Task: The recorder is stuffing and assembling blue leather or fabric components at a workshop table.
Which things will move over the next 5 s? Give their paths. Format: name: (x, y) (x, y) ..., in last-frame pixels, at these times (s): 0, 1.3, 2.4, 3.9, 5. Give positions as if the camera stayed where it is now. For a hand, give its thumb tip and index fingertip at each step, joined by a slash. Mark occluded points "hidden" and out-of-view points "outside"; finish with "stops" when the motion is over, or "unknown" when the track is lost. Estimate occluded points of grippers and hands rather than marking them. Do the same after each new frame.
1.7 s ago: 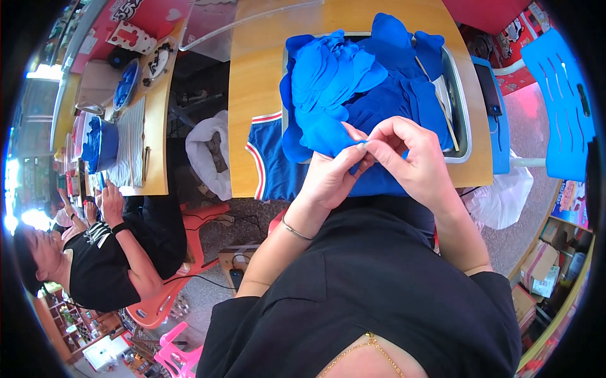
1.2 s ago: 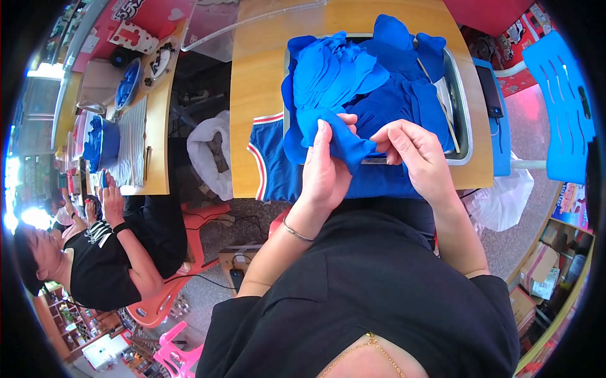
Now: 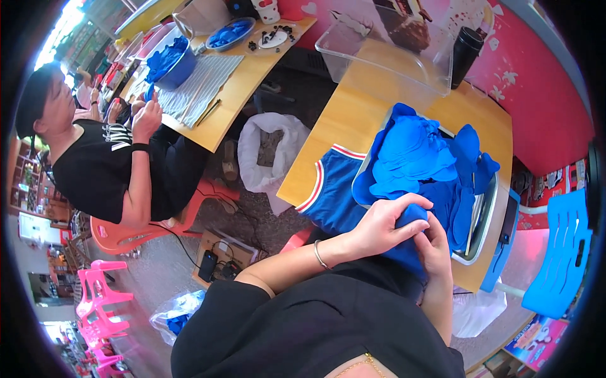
blue fabric piece: (413, 217) (410, 216) (400, 181) (410, 193) (420, 199)
wooden stick: (476, 222) (476, 222) (442, 230) (428, 226) (433, 225)
left hand: (427, 221)/(432, 204) (402, 186)/(431, 203) (391, 153)/(413, 145) (411, 175)/(424, 157) (418, 195)/(432, 161)
right hand: (411, 230)/(413, 217) (480, 224)/(487, 218) (465, 256)/(468, 243) (437, 246)/(439, 236) (437, 236)/(440, 226)

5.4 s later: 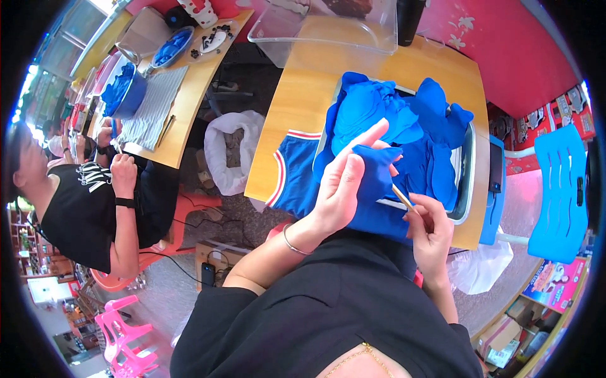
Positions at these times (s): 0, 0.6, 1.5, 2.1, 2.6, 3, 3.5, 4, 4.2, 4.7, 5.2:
blue fabric piece: (376, 172) (379, 176) (380, 186) (381, 189) (389, 194) (397, 198) (402, 202) (395, 193) (388, 190) (387, 190) (393, 192)
wooden stick: (403, 198) (402, 207) (409, 210) (406, 213) (407, 216) (409, 217) (412, 217) (410, 213) (415, 218) (455, 210) (458, 195)
left hand: (361, 154)/(381, 120) (371, 161)/(397, 136) (369, 170)/(402, 157) (380, 180)/(405, 171) (390, 185)/(411, 179) (394, 195)/(415, 184) (399, 202)/(419, 187) (387, 181)/(408, 173) (378, 173)/(400, 165) (376, 176)/(399, 165) (382, 179)/(404, 171)
right hand: (411, 210)/(411, 195) (410, 218)/(407, 209) (419, 220)/(414, 212) (413, 222)/(410, 216) (411, 223)/(410, 216) (409, 222)/(413, 216) (407, 222)/(416, 216) (409, 222)/(416, 216) (421, 223)/(425, 220) (438, 219)/(440, 219) (423, 201)/(427, 195)

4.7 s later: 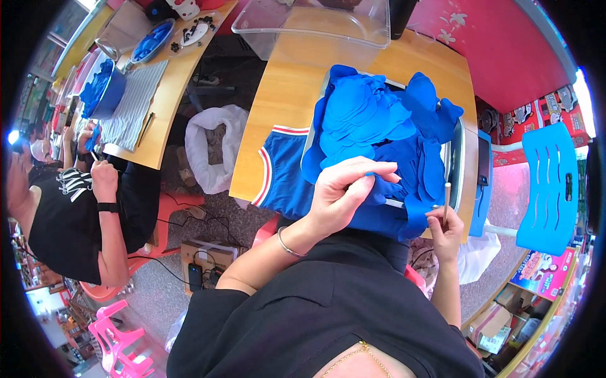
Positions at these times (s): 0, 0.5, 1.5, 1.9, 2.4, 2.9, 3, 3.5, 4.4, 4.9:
blue fabric piece: (383, 190) (388, 191) (386, 175) (395, 186) (439, 203) (409, 191) (410, 192) (418, 198) (410, 189) (408, 184)
wooden stick: (446, 205) (452, 192) (436, 152) (466, 148) (517, 113) (455, 112) (457, 117) (457, 124) (434, 117) (432, 121)
left hand: (371, 176)/(396, 164) (377, 178)/(399, 169) (371, 158)/(375, 140) (373, 179)/(382, 168) (345, 153)/(366, 149) (390, 199)/(399, 176) (391, 202)/(397, 183) (403, 218)/(404, 200) (406, 217)/(409, 203) (407, 215)/(412, 194)
right hand: (429, 215)/(431, 214) (416, 198)/(420, 192) (395, 190)/(405, 174) (412, 191)/(417, 175) (433, 177)/(439, 166) (422, 179)/(426, 175) (430, 181)/(428, 178) (435, 183)/(437, 182) (423, 185)/(428, 175) (416, 188)/(426, 170)

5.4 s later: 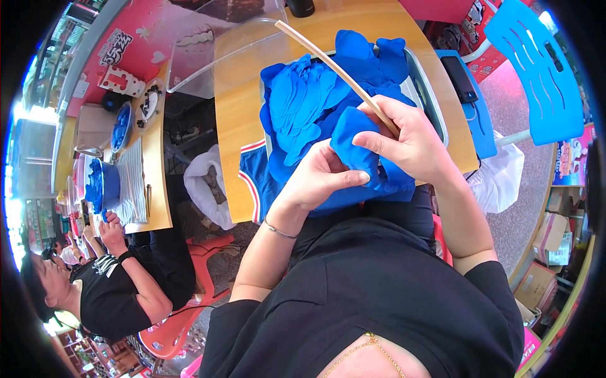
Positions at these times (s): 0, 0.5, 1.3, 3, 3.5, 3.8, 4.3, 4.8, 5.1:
blue fabric piece: (355, 142) (344, 129) (350, 140) (334, 137) (334, 137) hidden hidden hidden hidden
wooden stick: (339, 72) (367, 71) (397, 88) (421, 106) stops
left hand: (368, 172)/(370, 152) (360, 152)/(360, 135) (352, 128)/(355, 122) (363, 153)/(361, 136) (360, 169)/(361, 160) (380, 175)/(382, 150) (399, 221)/(403, 216) (408, 227)/(417, 223) (414, 228)/(424, 224)
right hand: (358, 140)/(364, 118) (368, 142)/(373, 114) (409, 131)/(413, 117) (521, 155)/(517, 150) (406, 163)/(407, 148) (428, 161)/(430, 148) (451, 249)/(460, 252) (418, 266)/(422, 275) (411, 284)/(406, 296)

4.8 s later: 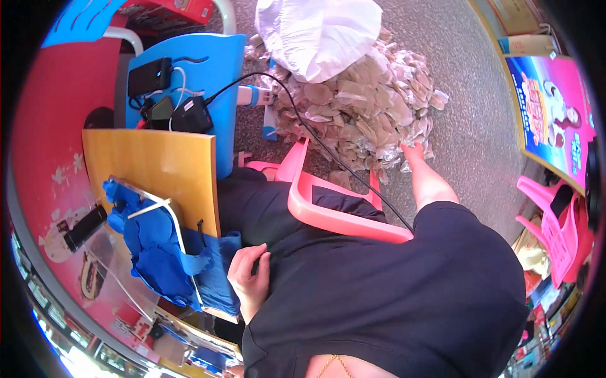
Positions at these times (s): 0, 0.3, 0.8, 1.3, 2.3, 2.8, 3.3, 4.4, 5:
bunch of beige padding pieces: hidden hidden hidden hidden (450, 109) (198, 76) (145, 240) (150, 235) (150, 235)
blue fabric piece: (194, 264) (194, 264) (194, 264) (194, 264) (194, 264) (194, 264) (194, 264) (194, 264) (198, 285)
left hand: (268, 251)/(265, 245) (276, 241)/(275, 231) (282, 233)/(281, 222) (280, 234)/(279, 223) (289, 240)/(283, 226) (248, 267)/(238, 259) (234, 286)/(226, 279) (227, 270)/(208, 259) (209, 290)/(201, 292)
right hand: (403, 143)/(418, 140) (421, 155)/(433, 163) (432, 157)/(420, 172) (411, 124)/(431, 130) (453, 110)/(448, 102) (202, 87)/(194, 55) (145, 245)/(138, 231) (140, 212)/(135, 206) (143, 254)/(152, 243)

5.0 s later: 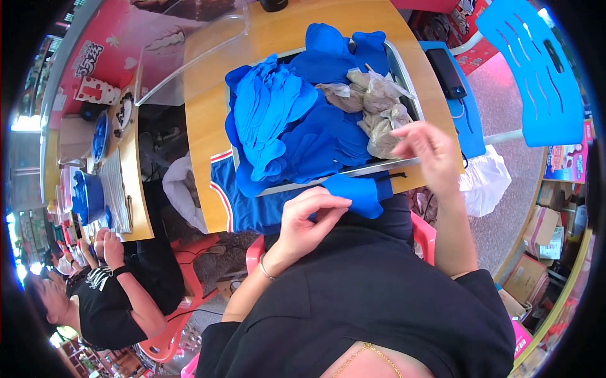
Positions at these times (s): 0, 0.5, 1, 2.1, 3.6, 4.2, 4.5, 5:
blue fabric piece: (356, 194) (341, 178) (336, 174) (329, 186) (343, 183) (319, 173) (321, 158) (312, 165)
left hand: (345, 206)/(350, 201) (321, 202)/(316, 178) (317, 195)/(315, 182) (345, 225)/(317, 210) (332, 205)/(326, 200) (335, 198)/(310, 187) (322, 180)/(309, 176) (303, 171)/(305, 167)
right hand: (416, 131)/(399, 128) (352, 155)/(342, 129) (356, 156)/(360, 163) (322, 214)/(331, 203) (335, 205)/(334, 189) (323, 181)/(338, 179) (327, 181)/(335, 176) (319, 186)/(320, 178)

